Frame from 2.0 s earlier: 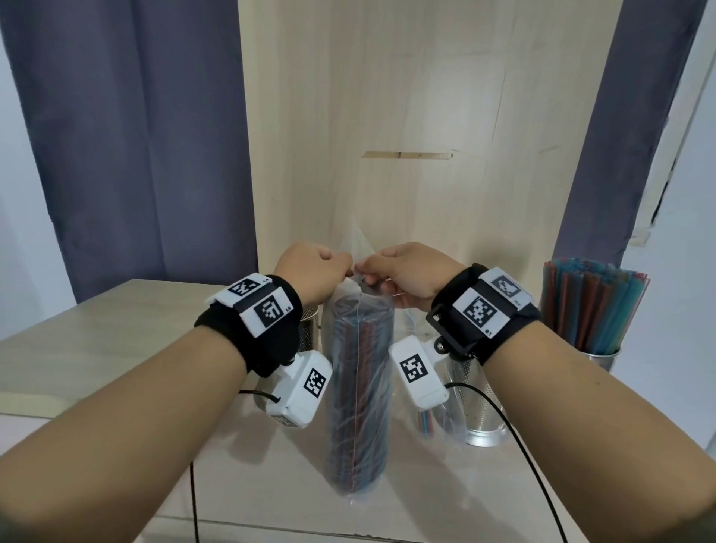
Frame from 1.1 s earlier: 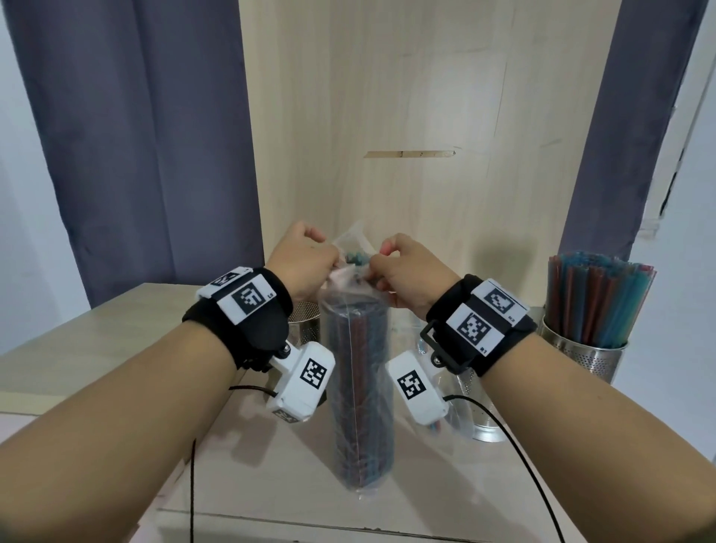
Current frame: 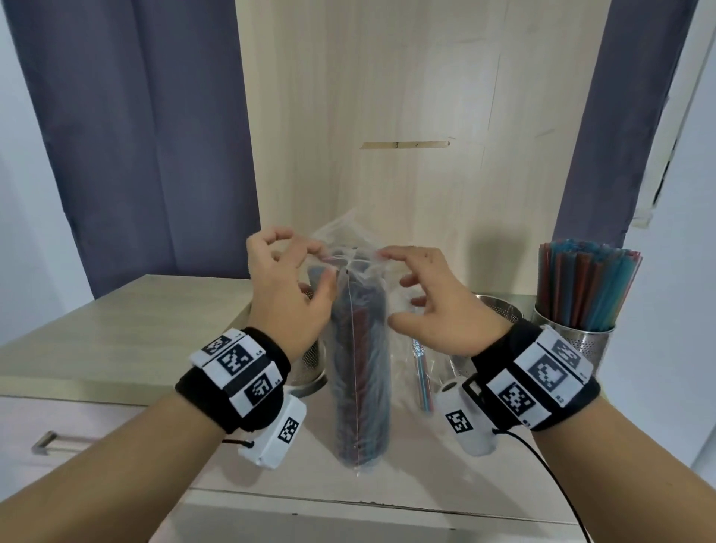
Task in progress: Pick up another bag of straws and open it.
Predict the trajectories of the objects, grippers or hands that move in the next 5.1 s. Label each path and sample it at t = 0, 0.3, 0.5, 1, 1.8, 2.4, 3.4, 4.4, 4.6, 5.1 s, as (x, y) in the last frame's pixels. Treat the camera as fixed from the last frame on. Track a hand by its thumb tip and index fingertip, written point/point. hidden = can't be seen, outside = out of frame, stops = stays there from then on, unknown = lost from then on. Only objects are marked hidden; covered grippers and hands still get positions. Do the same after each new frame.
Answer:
left hand: (328, 267)/(329, 258) (324, 270)/(319, 280) (343, 305)/(341, 264) (343, 303)/(325, 326) (346, 298)/(330, 252) (354, 334)/(334, 237) (354, 345)/(352, 271) (369, 354)/(326, 271) (377, 376)/(333, 277) (371, 374)/(312, 286)
right hand: (384, 315)/(371, 267) (384, 292)/(408, 281) (389, 290)/(410, 277) (399, 298)/(407, 302) (381, 316)/(388, 254) (401, 309)/(376, 236) (389, 265)/(377, 259) (398, 267)/(385, 257) (358, 359)/(373, 295) (388, 302)/(375, 289)

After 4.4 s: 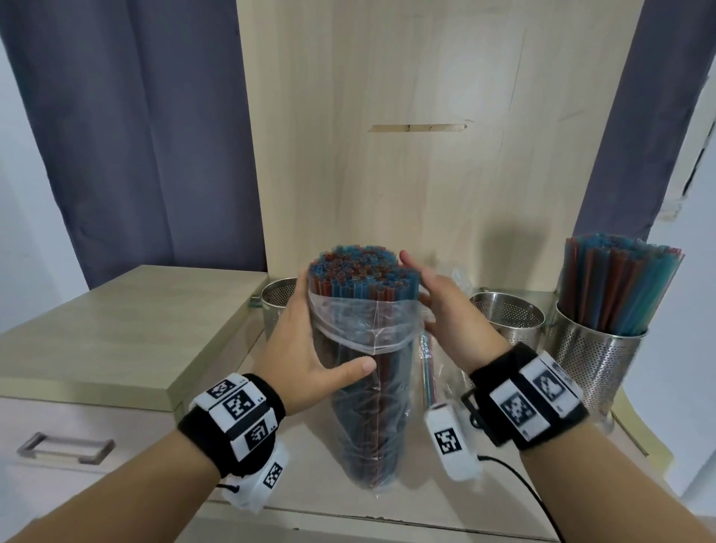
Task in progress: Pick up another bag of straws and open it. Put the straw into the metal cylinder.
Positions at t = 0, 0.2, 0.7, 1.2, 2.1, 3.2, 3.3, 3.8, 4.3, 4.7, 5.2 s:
clear bag full of straws: (367, 364) (369, 362) (355, 354) (355, 349) (359, 347) stops
small bunch of red and blue straws: (427, 358) (427, 358) (427, 358) (423, 370) (489, 214) (414, 268) (413, 266) (415, 288) stops
left hand: (379, 360)/(331, 266) (388, 384)/(339, 273) (380, 380)/(316, 282) (377, 375)/(306, 281) (377, 371)/(308, 281) stops
right hand: (412, 264)/(396, 252) (367, 364)/(383, 293) (399, 301)/(385, 286) (422, 325)/(425, 306) (523, 131)/(500, 151) (381, 288)/(386, 290) (384, 282)/(388, 285) (406, 235)/(411, 251) (412, 219)/(418, 226) (392, 201)/(407, 220) (412, 218)/(426, 219)

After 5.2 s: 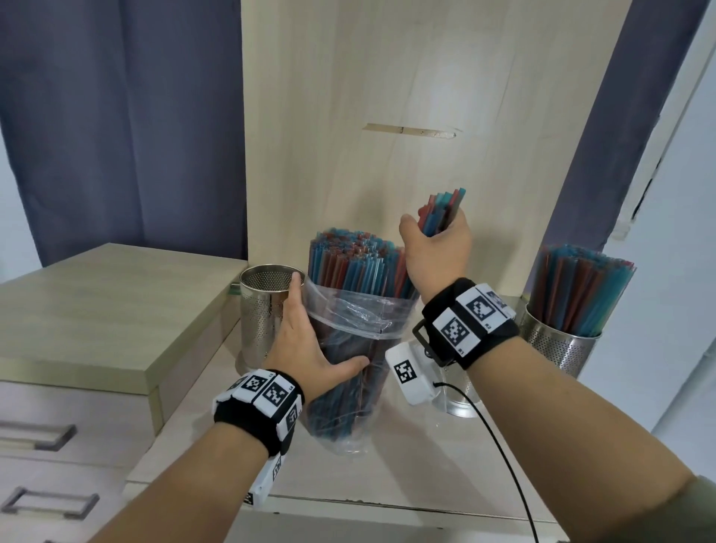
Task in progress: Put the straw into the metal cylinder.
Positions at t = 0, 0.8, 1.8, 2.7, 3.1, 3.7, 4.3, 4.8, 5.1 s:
nearly empty clear plastic bag: (425, 336) (425, 336) (425, 336) (425, 336) (418, 315) (417, 306) (401, 317) (403, 329) hidden
small bunch of red and blue straws: (409, 280) (524, 147) (482, 289) (488, 284) stops
left hand: (366, 358)/(294, 270) (363, 357)/(294, 271) (362, 359)/(297, 273) (359, 359)/(298, 273) (357, 353)/(291, 271) stops
right hand: (407, 216)/(421, 217) (553, 52)/(571, 57) (477, 238)/(486, 238) (406, 379)/(400, 358) (380, 370)/(374, 333) (406, 336)/(403, 284) (370, 349)/(373, 324) (391, 361)/(403, 320) (366, 296)/(421, 262)

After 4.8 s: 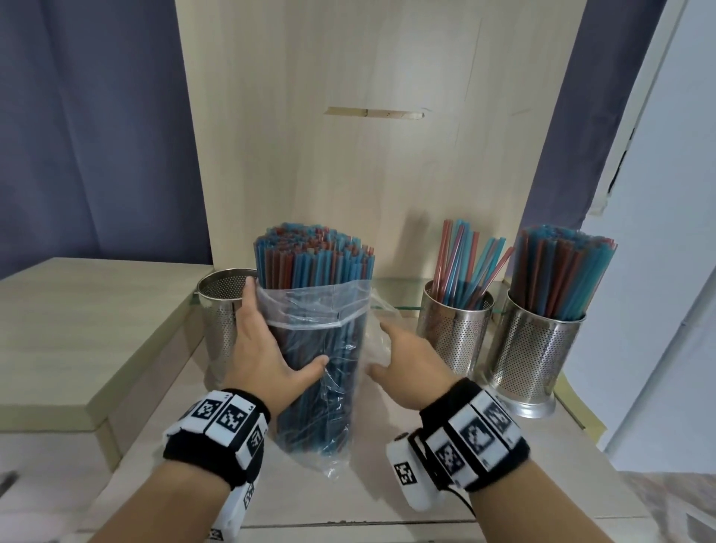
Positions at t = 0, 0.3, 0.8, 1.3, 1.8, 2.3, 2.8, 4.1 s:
clear bag full of straws: (314, 339) (317, 341) (360, 331) (353, 331) stops
perforated metal cylinder: (453, 334) (453, 334) (453, 334) (453, 334) (450, 352) (444, 353) stops
bunch of mostly blue straws: hidden hidden hidden hidden hidden hidden (383, 311) (493, 156)
left hand: (326, 358)/(246, 276) (328, 360)/(247, 275) (378, 362)/(299, 260) (373, 351)/(313, 278) (360, 342)/(308, 285) (364, 342)/(314, 282) (368, 348)/(313, 281) (365, 344)/(307, 284)
right hand: (370, 363)/(380, 318) (335, 298)/(394, 255) (364, 333)/(424, 247) (356, 341)/(365, 316) (448, 316)/(453, 310) (429, 296)/(434, 269) (361, 287)/(369, 270) (537, 51)/(538, 57)

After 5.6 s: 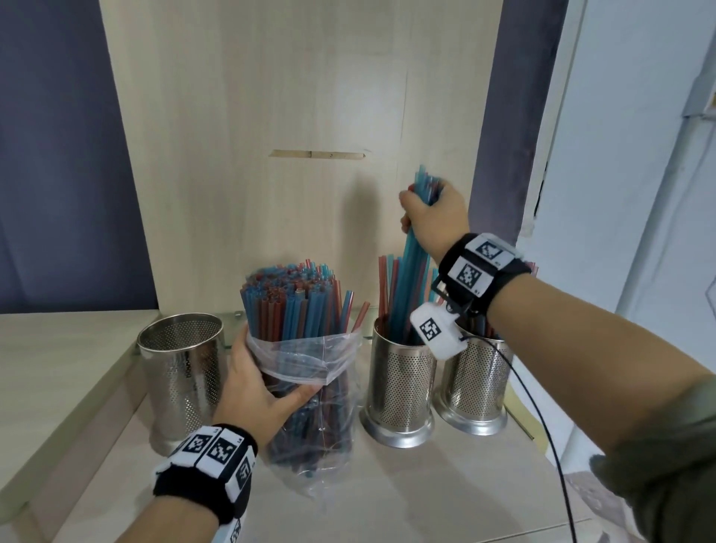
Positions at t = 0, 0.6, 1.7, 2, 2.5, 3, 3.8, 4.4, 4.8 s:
clear bag full of straws: (304, 367) (303, 368) (310, 374) (308, 372) (315, 376) (322, 387) stops
bunch of mostly blue straws: (412, 269) (403, 305) (403, 305) (403, 305) (403, 305) (403, 305) (403, 305) (403, 305) hidden
thick bunch of blue and red straws: hidden hidden hidden hidden hidden (267, 334) (231, 241) (195, 120) (358, 242)
left hand: (320, 383)/(263, 320) (320, 384)/(263, 319) (319, 383)/(265, 323) (317, 374)/(268, 331) (289, 301)/(261, 302) (281, 273)/(258, 287) (228, 147)/(232, 160) (147, 3)/(160, 40) (325, 142)/(328, 173)
right hand: (406, 193)/(411, 193) (398, 232)/(414, 223) (379, 358)/(428, 311) stops

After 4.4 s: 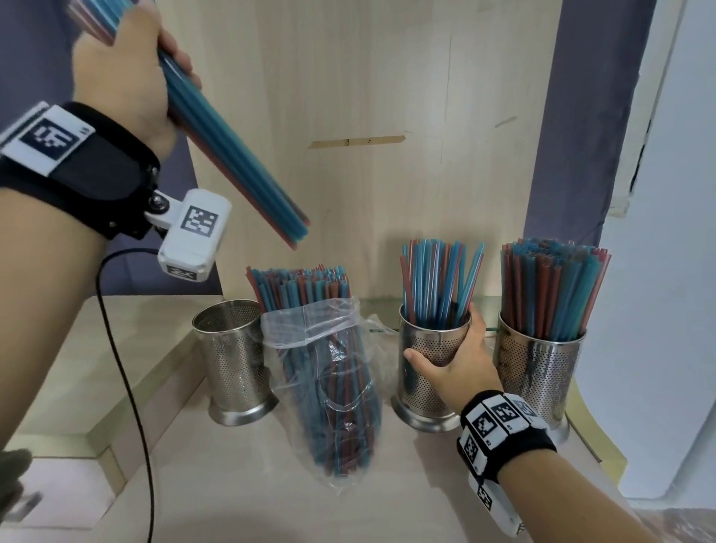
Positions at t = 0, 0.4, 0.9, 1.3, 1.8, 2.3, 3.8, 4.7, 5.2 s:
clear bag full of straws: (322, 367) (322, 367) (322, 367) (322, 367) (322, 367) (322, 367) (343, 372) (339, 361) (334, 365)
thick bunch of blue and red straws: (201, 121) (371, 230) (399, 244) (415, 273) (421, 290) stops
left hand: (159, 18)/(166, 50) (337, 127)/(339, 160) (374, 157)/(373, 178) (421, 198)/(412, 219) (439, 237)/(422, 249) (410, 183)/(358, 169) (360, 310)/(263, 282) (351, 297)/(284, 289) (314, 264)/(298, 285)

